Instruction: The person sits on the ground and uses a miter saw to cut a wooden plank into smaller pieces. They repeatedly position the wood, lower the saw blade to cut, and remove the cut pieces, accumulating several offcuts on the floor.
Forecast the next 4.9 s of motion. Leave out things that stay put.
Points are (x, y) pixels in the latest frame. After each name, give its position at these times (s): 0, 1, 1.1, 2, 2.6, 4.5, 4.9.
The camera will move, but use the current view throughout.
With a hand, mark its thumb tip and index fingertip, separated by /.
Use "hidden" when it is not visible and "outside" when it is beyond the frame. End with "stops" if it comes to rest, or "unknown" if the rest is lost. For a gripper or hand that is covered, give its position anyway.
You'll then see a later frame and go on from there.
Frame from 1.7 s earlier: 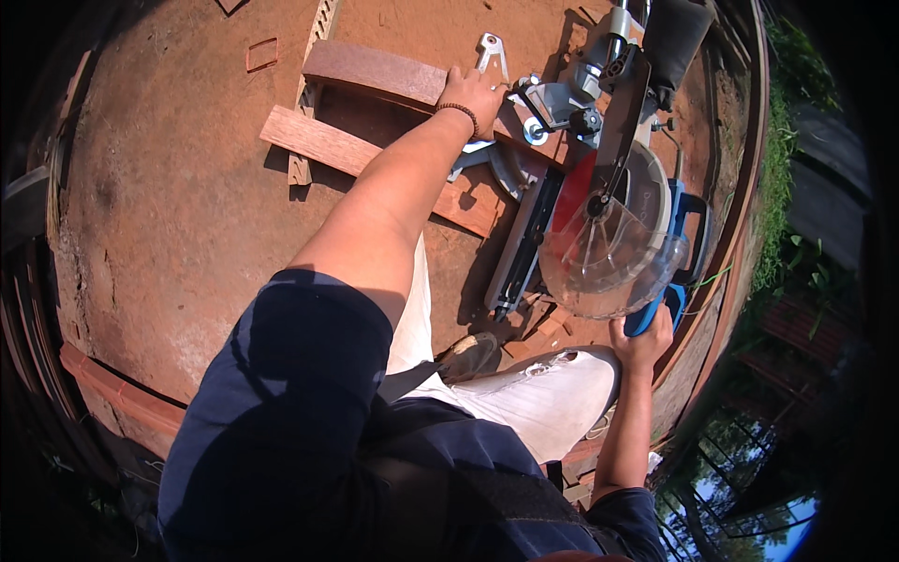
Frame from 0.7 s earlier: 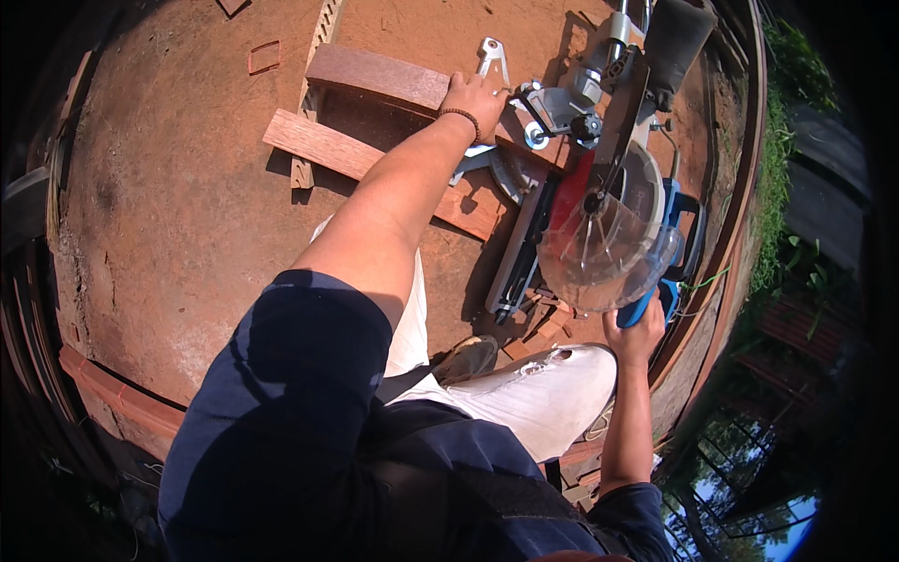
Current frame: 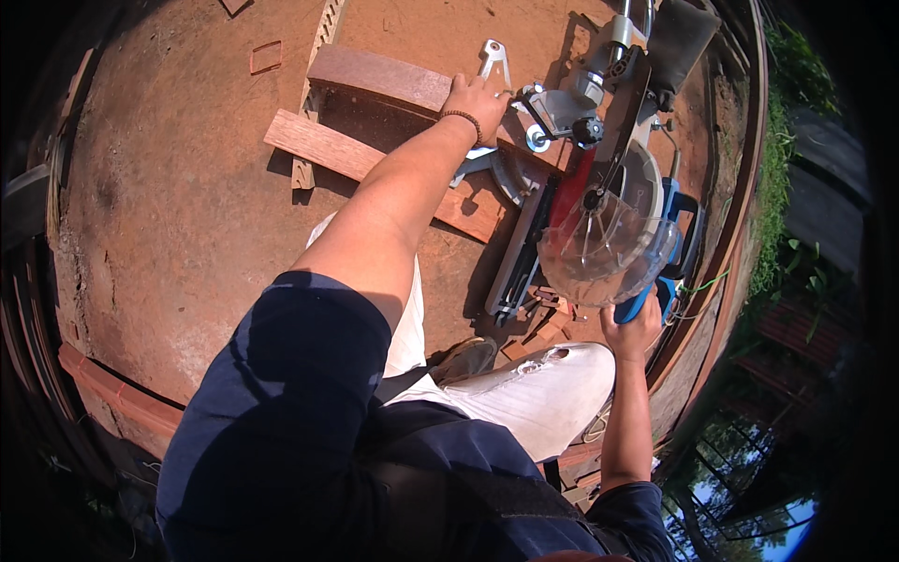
miter saw with blue handle and red blade: (604, 219) (603, 213) (603, 213) (607, 184) (599, 225) (697, 147) (697, 147)
left hand: (489, 134)/(501, 98) (493, 139)/(500, 107) (493, 139)/(500, 106) (492, 134)/(498, 103) (491, 132)/(499, 99) (473, 136)/(479, 94) (467, 136)/(474, 90)
right hand: (612, 303)/(635, 290) (609, 296)/(640, 273) (609, 295)/(639, 272) (616, 260)/(637, 256) (605, 312)/(626, 305) unknown

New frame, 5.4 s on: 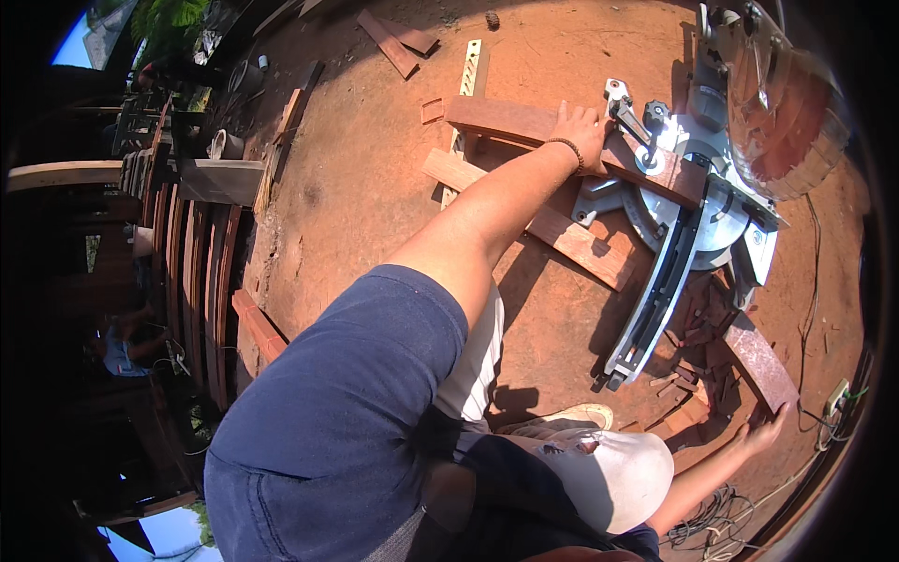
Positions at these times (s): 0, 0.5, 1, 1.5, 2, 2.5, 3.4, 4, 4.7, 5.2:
bundle of planks tied with red string: (576, 138) (583, 141) (560, 137) (562, 133) (563, 129) (559, 132) (584, 139) (555, 157) (454, 131) (364, 158)
short wooden offcut stack: (760, 361) (738, 388) (730, 392) stops
hold-down clamp with black knob: (656, 115) (656, 115) (656, 115) (671, 99) (707, 126) (682, 132) (659, 120) (665, 107) stops
left hand: (596, 173)/(598, 122) (556, 186)/(585, 139) (562, 177)/(593, 144) (580, 178)/(611, 142) (581, 184)/(613, 141) (548, 149)/(569, 116) (541, 149)/(567, 120) (510, 171)/(538, 139) (416, 167)/(431, 130) (382, 179)/(359, 170)
right hand: (786, 395)/(782, 387) (687, 329)/(688, 319) (587, 176)/(591, 148) (666, 79)/(668, 95) (695, 96)/(698, 117) (685, 138)/(682, 126) (659, 135)/(674, 99) (649, 200)/(677, 175) (682, 229)/(684, 230) (541, 211)/(544, 202)

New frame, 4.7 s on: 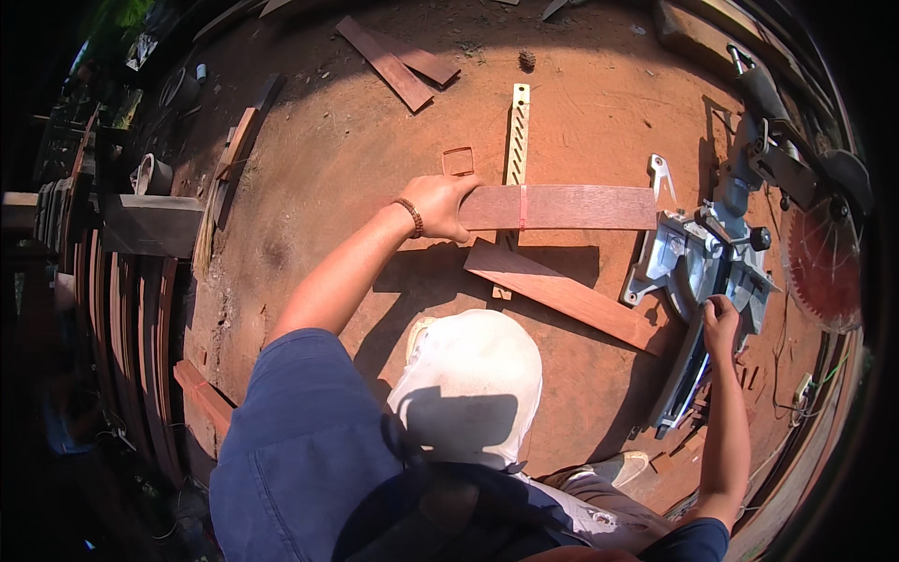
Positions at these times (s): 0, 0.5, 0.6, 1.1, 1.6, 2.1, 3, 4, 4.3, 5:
bundle of planks tied with red string: (541, 208) (364, 209) (363, 199) stops
reddish-brown wooden plank: (385, 63) (385, 63) (385, 63) (382, 49) (381, 44) (431, 115) (684, 251) (453, 47) (534, 57) (543, 96)
reddish-brown wooden plank: (421, 60) (421, 60) (421, 60) (421, 60) (402, 49) (444, 119) (714, 272) (709, 212) (696, 237) (646, 247)
left hand: (461, 236)/(476, 188) (382, 236)/(346, 220) (395, 203)/(346, 181) (436, 76)/(396, 80) (443, 78)/(398, 77) (451, 253)/(434, 214) (459, 318)/(473, 258) (478, 78)/(535, 43) (590, 176)/(618, 96) (567, 195)/(612, 126)
right hand: (708, 302)/(707, 300) (597, 292)/(599, 281) (605, 303)/(607, 292) (692, 549)/(697, 548) outside (626, 265)/(630, 241) (696, 288)/(722, 202) (820, 368)/(807, 329) (750, 334)/(730, 310) (673, 320)/(696, 266)

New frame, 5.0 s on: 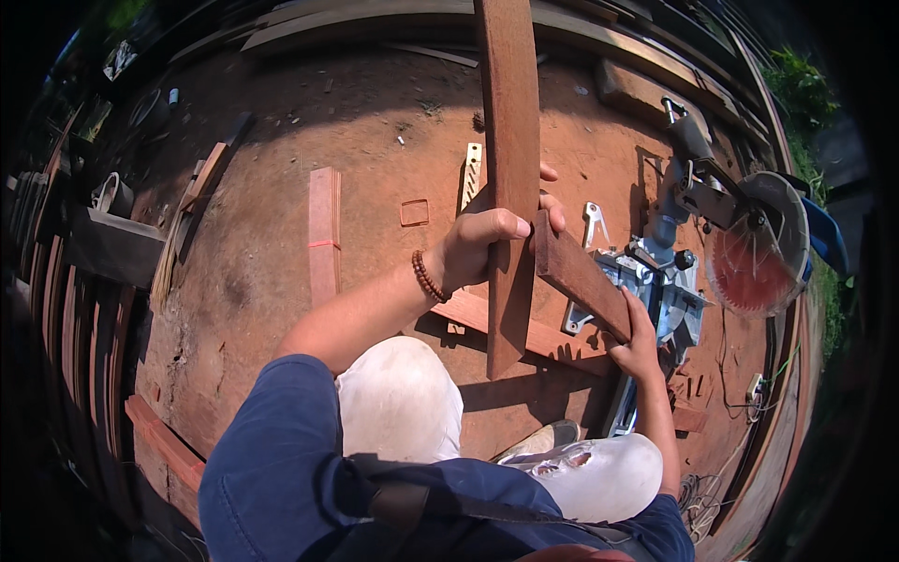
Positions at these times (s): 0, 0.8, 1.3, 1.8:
reddish-brown wooden plank: (513, 162) (488, 201) (510, 197) (577, 159)
reddish-brown wooden plank: (582, 278) (717, 298) (698, 313) (740, 283)
left hand: (521, 229)/(553, 179) (484, 178)/(515, 172) (522, 211)/(540, 201) (547, 290)/(570, 255)
right hand: (611, 338)/(628, 290) (766, 282)/(744, 248) (761, 293)/(748, 266) (756, 291)/(746, 263)

